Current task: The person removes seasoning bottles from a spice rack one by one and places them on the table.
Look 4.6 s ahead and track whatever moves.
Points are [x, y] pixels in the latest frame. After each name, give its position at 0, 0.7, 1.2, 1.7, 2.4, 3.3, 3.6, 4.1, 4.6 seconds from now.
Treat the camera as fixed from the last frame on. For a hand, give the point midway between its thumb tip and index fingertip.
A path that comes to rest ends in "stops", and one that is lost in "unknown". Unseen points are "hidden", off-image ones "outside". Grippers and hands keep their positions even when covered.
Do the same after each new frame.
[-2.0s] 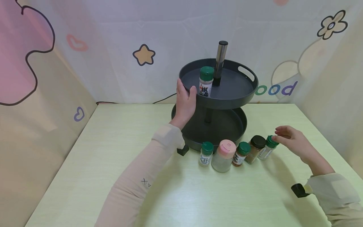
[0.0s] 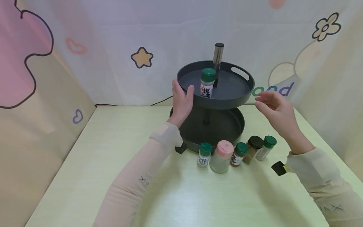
green-capped seasoning bottle with white label: [207, 83] [207, 83] [207, 83] [207, 83] [208, 84] [209, 84] [209, 84] [212, 83] [215, 81]
right hand: [252, 100] [232, 87] [224, 84] [214, 84] [209, 84] [207, 88] [208, 87] [211, 84] [214, 81]

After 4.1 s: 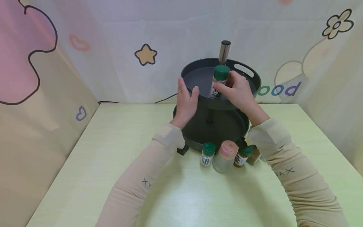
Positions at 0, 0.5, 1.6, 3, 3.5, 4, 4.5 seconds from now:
green-capped seasoning bottle with white label: [218, 82] [222, 81] [228, 74] [222, 102] [213, 114] [209, 121] hidden
right hand: [216, 83] [219, 80] [226, 71] [220, 100] [211, 112] [208, 119] unknown

